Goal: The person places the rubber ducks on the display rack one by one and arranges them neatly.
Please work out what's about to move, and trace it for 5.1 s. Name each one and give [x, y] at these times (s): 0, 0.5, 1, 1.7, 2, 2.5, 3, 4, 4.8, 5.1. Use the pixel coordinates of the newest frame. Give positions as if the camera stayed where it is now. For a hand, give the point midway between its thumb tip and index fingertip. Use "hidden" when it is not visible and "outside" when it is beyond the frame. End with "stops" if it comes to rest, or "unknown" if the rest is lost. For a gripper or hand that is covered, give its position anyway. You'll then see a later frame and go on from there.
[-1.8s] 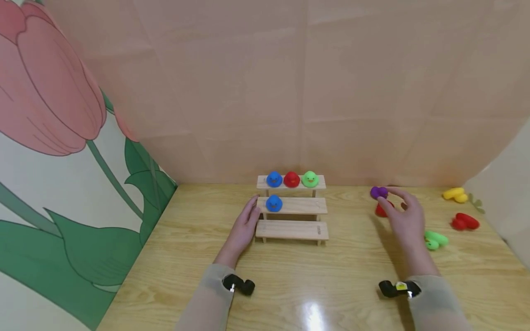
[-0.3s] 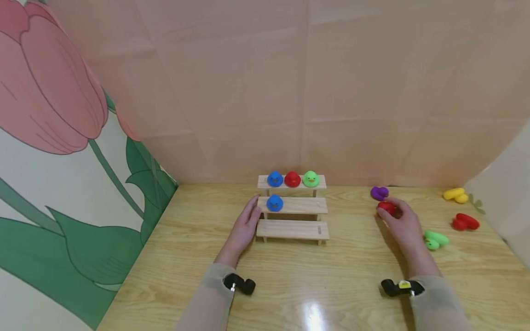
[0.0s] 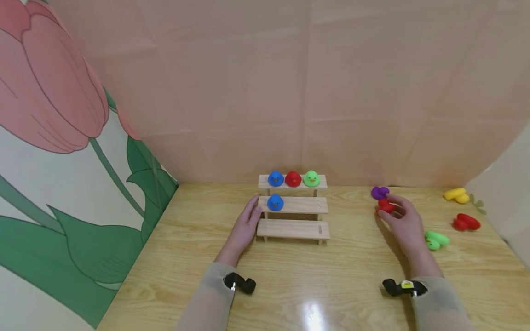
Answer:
red rubber duck: [386, 206] [382, 211] [378, 214] [367, 221] [367, 221] [368, 218] [355, 209] [308, 204] [294, 202] [294, 202]
right hand: [393, 201] [389, 207] [382, 210] [375, 218] [375, 221] [376, 217] [363, 209] [315, 206] [301, 203] [300, 203]

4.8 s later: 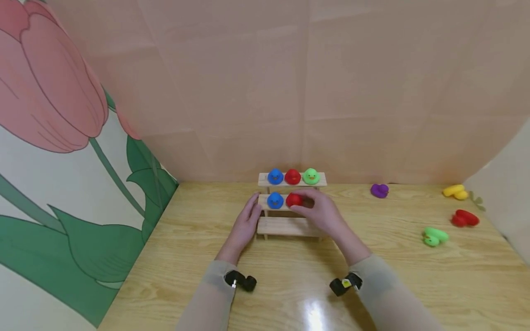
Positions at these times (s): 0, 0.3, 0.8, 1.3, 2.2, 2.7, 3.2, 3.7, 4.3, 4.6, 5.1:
purple rubber duck: [379, 190] [379, 190] [379, 190] [379, 190] [379, 190] [379, 190] [379, 189] [372, 191] [371, 193] stops
right hand: [301, 201] [300, 201] [300, 202] [319, 198] [380, 180] [386, 182] [382, 187] [379, 190] [380, 190] [380, 192] [377, 193]

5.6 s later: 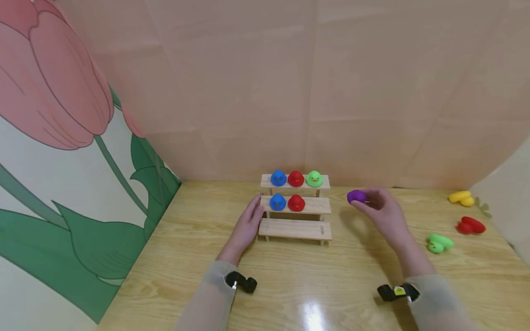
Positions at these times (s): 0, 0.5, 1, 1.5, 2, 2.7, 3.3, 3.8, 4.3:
purple rubber duck: [356, 197] [339, 199] [323, 202] [317, 204] stops
right hand: [368, 197] [348, 200] [332, 202] [327, 204] [326, 203] [334, 206] [374, 218] [418, 228] [441, 235]

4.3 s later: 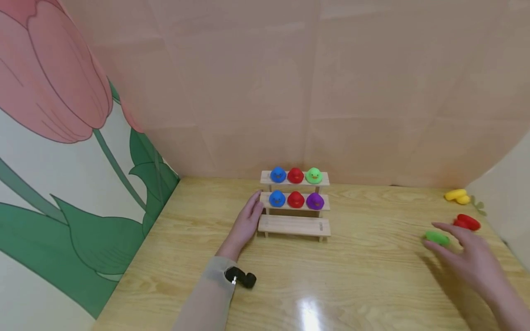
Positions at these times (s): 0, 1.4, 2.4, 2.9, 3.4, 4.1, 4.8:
green rubber duck: [437, 238] [423, 235] [382, 223] [373, 218] [363, 217] [318, 225] [287, 223]
right hand: [438, 232] [426, 235] [385, 224] [385, 219] [373, 218] [329, 224] [298, 224]

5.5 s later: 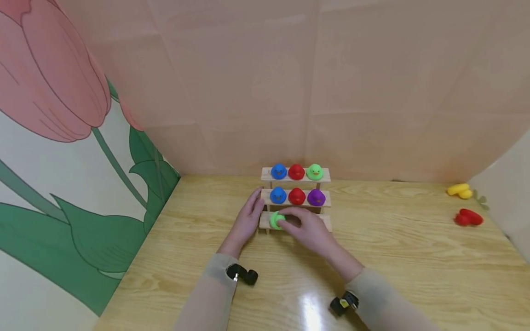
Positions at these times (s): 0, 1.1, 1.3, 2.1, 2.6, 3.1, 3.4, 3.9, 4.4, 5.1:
red rubber duck: [469, 217] [469, 217] [469, 217] [469, 217] [469, 217] [469, 217] [469, 217] [469, 217] [465, 220] [453, 222]
right hand: [286, 219] [286, 218] [287, 218] [368, 210] [436, 203] [490, 208] [496, 214] [491, 220] [485, 222] [468, 219]

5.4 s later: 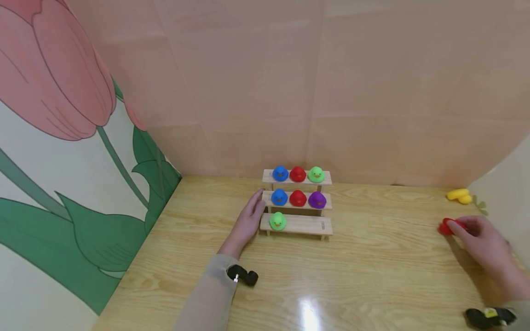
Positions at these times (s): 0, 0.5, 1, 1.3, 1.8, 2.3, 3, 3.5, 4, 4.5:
red rubber duck: [450, 226] [451, 227] [453, 229] [445, 229] [442, 228] [439, 225] [433, 223] [411, 218] [372, 219] [335, 223]
right hand: [462, 224] [470, 219] [475, 220] [460, 219] [448, 222] [444, 220] [440, 221] [420, 220] [381, 220] [344, 224]

